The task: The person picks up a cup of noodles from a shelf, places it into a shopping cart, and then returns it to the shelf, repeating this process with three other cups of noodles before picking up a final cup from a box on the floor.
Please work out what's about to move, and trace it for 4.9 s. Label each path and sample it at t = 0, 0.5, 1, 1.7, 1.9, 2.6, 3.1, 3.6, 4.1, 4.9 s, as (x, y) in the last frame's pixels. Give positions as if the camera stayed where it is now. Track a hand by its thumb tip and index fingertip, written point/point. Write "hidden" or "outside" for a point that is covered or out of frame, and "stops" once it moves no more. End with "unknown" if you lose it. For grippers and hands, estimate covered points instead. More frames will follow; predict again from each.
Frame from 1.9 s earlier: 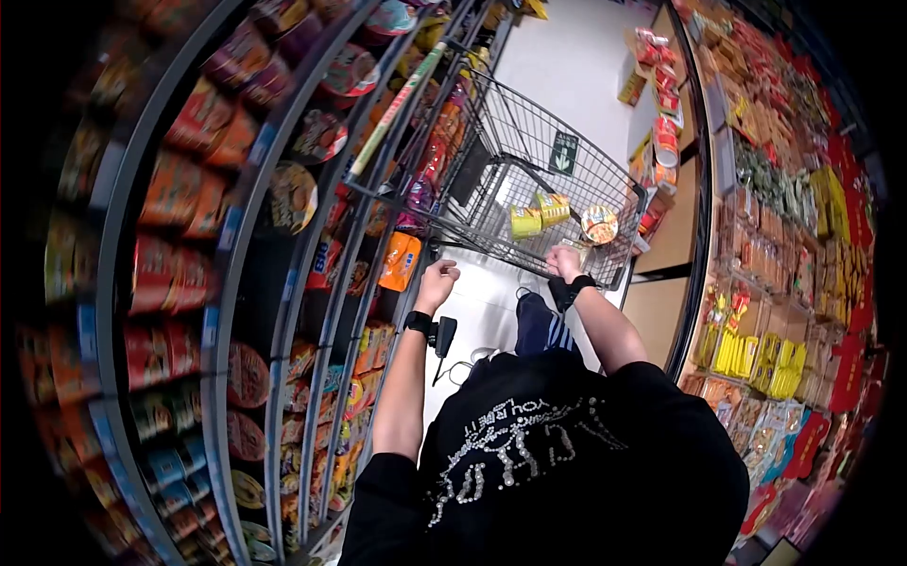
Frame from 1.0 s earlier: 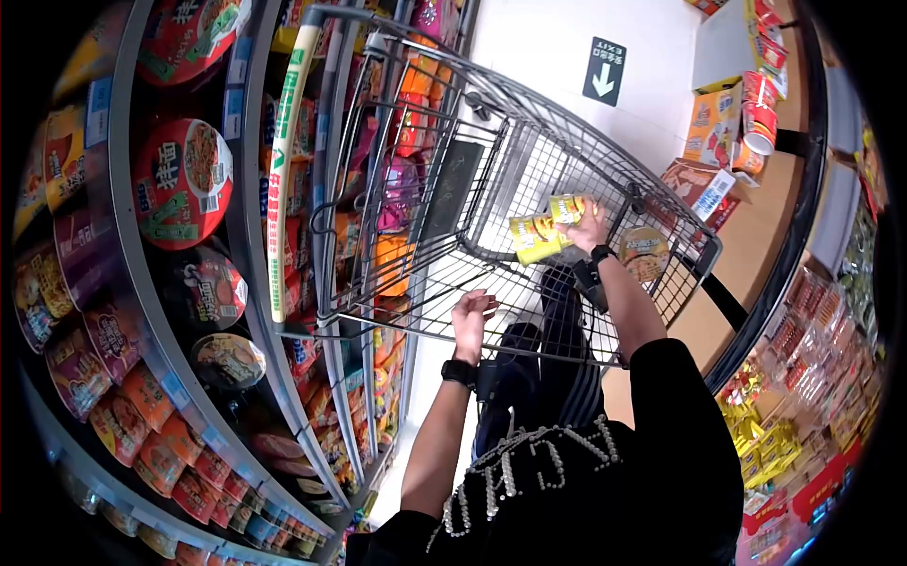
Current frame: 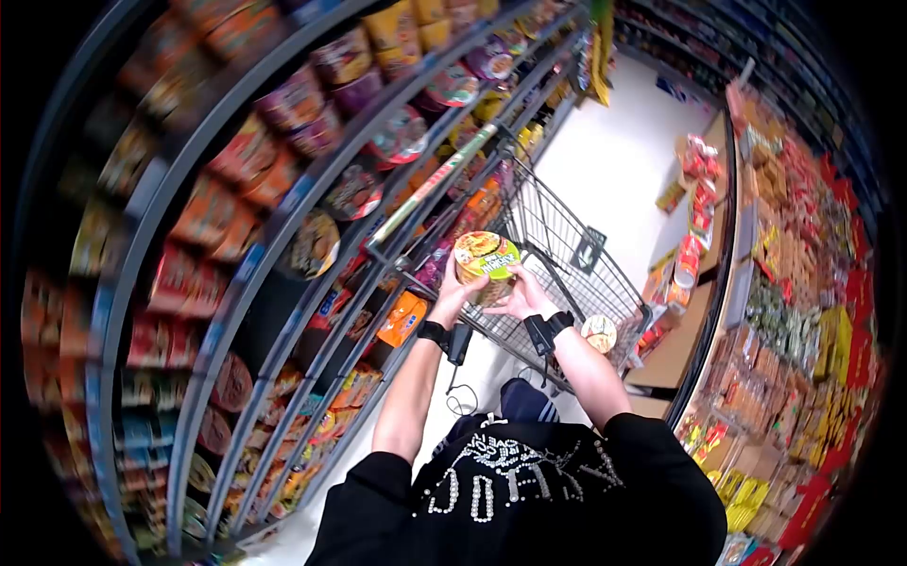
yellow-green noodle cup: (486, 265) (348, 304) (317, 322) (88, 252) (47, 241) (52, 196) (72, 174) (62, 186) hidden hidden
left hand: (487, 275)/(462, 243) (294, 302)/(330, 283) (262, 327)/(294, 303) (70, 295)/(62, 257) unknown
right hand: (512, 263)/(499, 262) (369, 283)/(365, 266) (331, 294)/(324, 279) (89, 252)/(99, 150) unknown

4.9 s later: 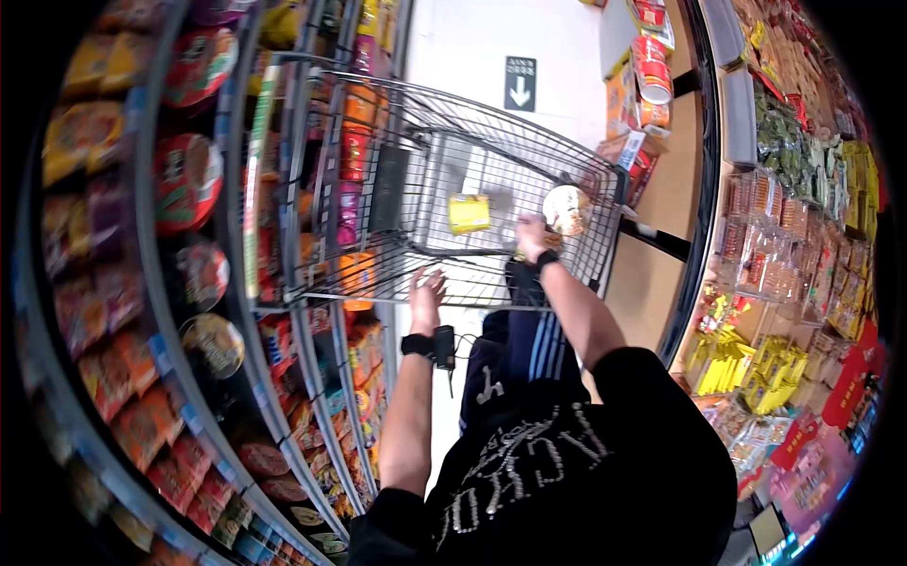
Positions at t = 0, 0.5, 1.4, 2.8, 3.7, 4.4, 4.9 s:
yellow-green noodle cup: (469, 214) (457, 211) (409, 281) (394, 442) (395, 447) (385, 440) (211, 564)
left hand: (431, 275)/(422, 264) (422, 265)/(416, 259) (361, 284)/(376, 264) unknown
right hand: (515, 220)/(515, 216) (446, 208)/(464, 188) (415, 225)/(397, 258) (387, 434)/(379, 429) (388, 441)/(381, 434) (378, 432)/(369, 424) outside/(176, 544)

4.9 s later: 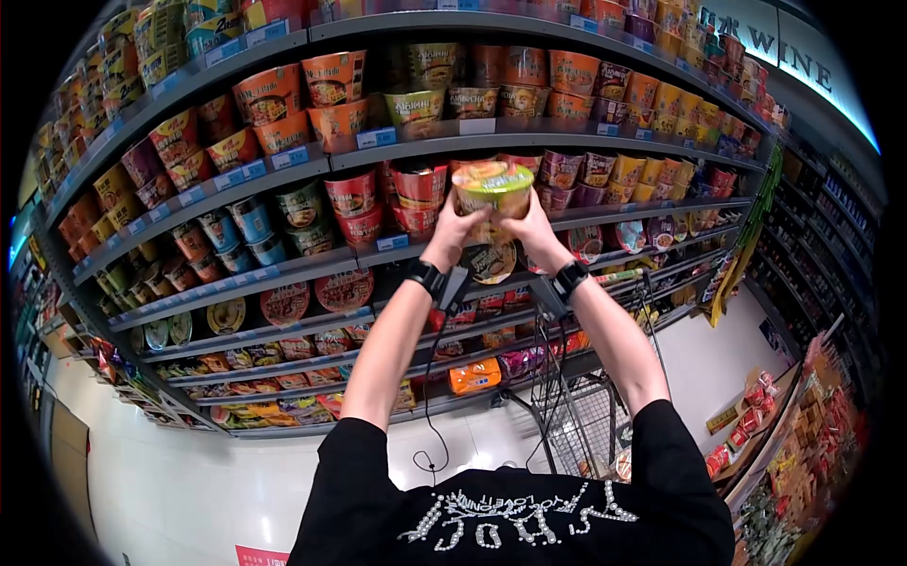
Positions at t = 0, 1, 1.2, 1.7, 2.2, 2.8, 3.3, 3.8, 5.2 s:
yellow-green noodle cup: (492, 195) (420, 71) (411, 66) stops
brown noodle cup: hidden hidden hidden hidden (593, 470) (593, 470) (593, 470) (592, 442) (566, 326)
left hand: (487, 202)/(474, 179) (418, 77)/(385, 58) (405, 75)/(384, 55) (424, 146)/(423, 136) (530, 373)/(532, 371) (597, 401)/(599, 402) (598, 399)/(594, 402) (613, 397)/(609, 398) (552, 304)/(560, 308)
right hand: (496, 214)/(514, 177) (428, 73)/(455, 52) (425, 65)/(446, 49) (479, 154)/(474, 148) (584, 429)/(581, 422) (608, 460)/(606, 456) (610, 472)/(604, 463) (614, 446)/(606, 434) (601, 315)/(579, 308)

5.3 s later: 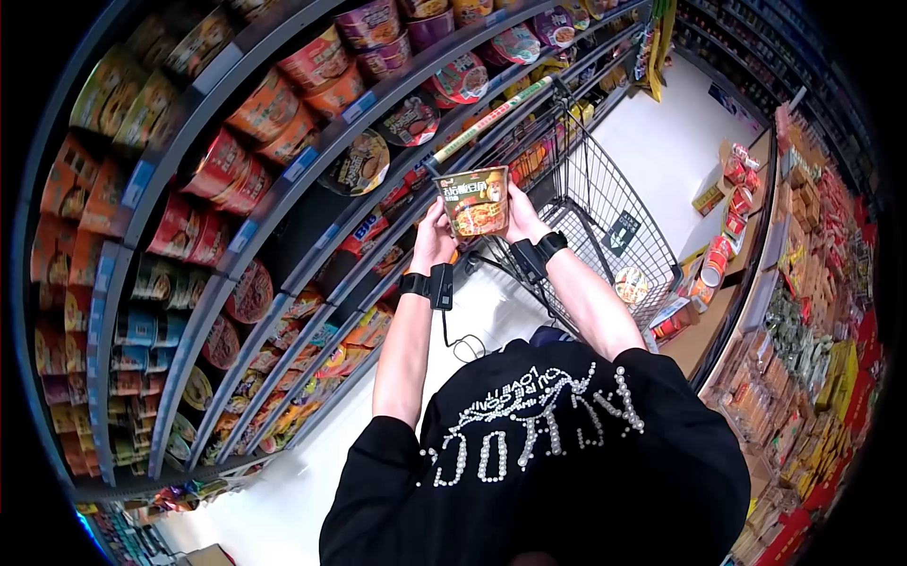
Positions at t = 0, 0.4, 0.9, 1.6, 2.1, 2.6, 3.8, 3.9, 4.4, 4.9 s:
brown noodle cup: (475, 202) (461, 213) (444, 193) (179, 2) (161, 13) (166, 15) hidden hidden hidden hidden
brown noodle cup: (631, 286) (631, 286) (631, 286) (631, 286) (631, 286) (631, 286) (631, 286) (631, 286) (627, 280) (605, 258)
left hand: (437, 195)/(452, 191) (418, 209)/(434, 204) (395, 192)/(410, 191) (179, 17)/(151, 7) (162, 33)/(114, 45) (184, 64)/(166, 50) (543, 247)/(544, 244) (542, 240)/(541, 238) (566, 233)/(563, 236) (572, 226)/(570, 229)
right hand: (510, 171)/(477, 177) (492, 182)/(462, 187) (467, 165)/(438, 168) (178, 7)/outside (168, 2)/outside (192, 8)/outside (615, 301)/(614, 303) (620, 292)/(619, 295) (626, 274)/(648, 272) (603, 257)/(608, 244)

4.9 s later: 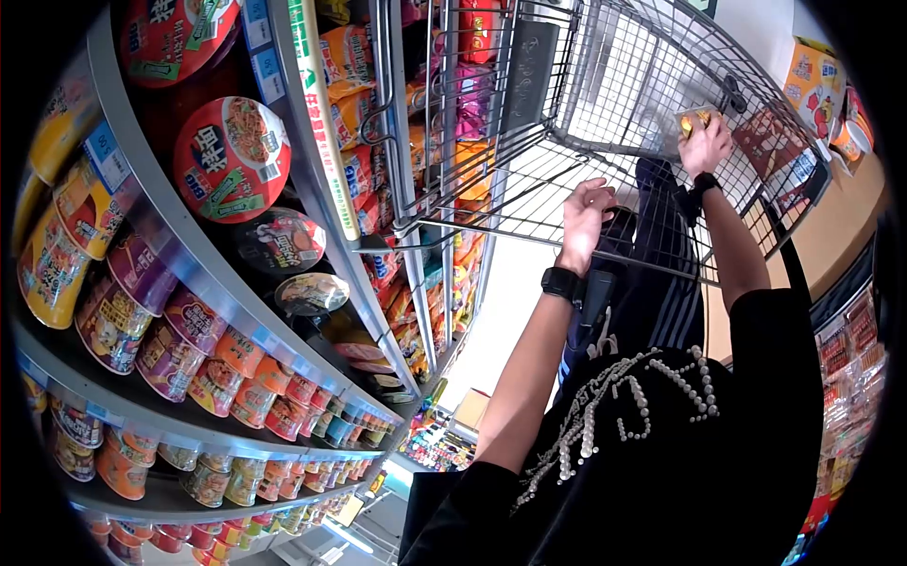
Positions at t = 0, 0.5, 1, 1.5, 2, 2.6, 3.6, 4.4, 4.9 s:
brown noodle cup: (694, 129) (648, 116) (530, 256) (521, 364) (533, 401) (534, 410) (510, 400) (480, 410) (458, 429)
left hand: (604, 192)/(604, 179) (561, 202)/(562, 186) (494, 290)/(477, 251) (494, 381)/(498, 363) (520, 416)/(521, 396) (525, 421)/(528, 400) (503, 410)/(505, 388) (476, 429)/(469, 411) (452, 449)/(451, 429)
right hand: (689, 134)/(694, 107) (666, 97)/(658, 98) (547, 217)/(539, 212) (504, 342)/(505, 337) (507, 396)/(519, 377) (508, 411)/(517, 393) (479, 402)/(488, 388) (448, 397)/(449, 387) (424, 420)/(427, 407)

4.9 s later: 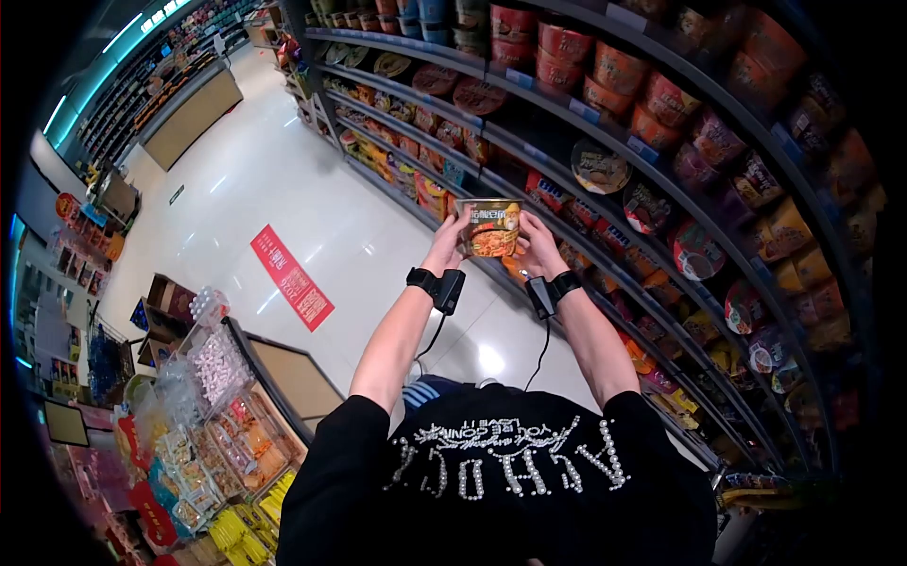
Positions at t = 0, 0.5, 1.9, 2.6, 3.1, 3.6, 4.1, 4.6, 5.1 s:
brown noodle cup: (492, 229) (613, 43) (713, 11) hidden hidden hidden hidden hidden hidden
wire shopping cart: (608, 388) (608, 388) (608, 388) (608, 388) (608, 388) (608, 388) (608, 388) (608, 388) (719, 540)
left hand: (469, 205)/(470, 204) (613, 35)/(567, 11) (704, 23)/outside (448, 282)/(448, 276) (398, 302)/(401, 298) (385, 271)/(391, 269) (457, 300)/(463, 300) (557, 376)/(557, 374) (616, 419)/(613, 416)
right hand: (523, 209)/(516, 208) (619, 51)/(660, 33) (720, 24)/(725, 25) (534, 270)/(530, 272) (465, 272)/(462, 274) (483, 271)/(479, 272) (623, 380)/(629, 380) (678, 508)/(692, 509) (714, 516)/(728, 508)

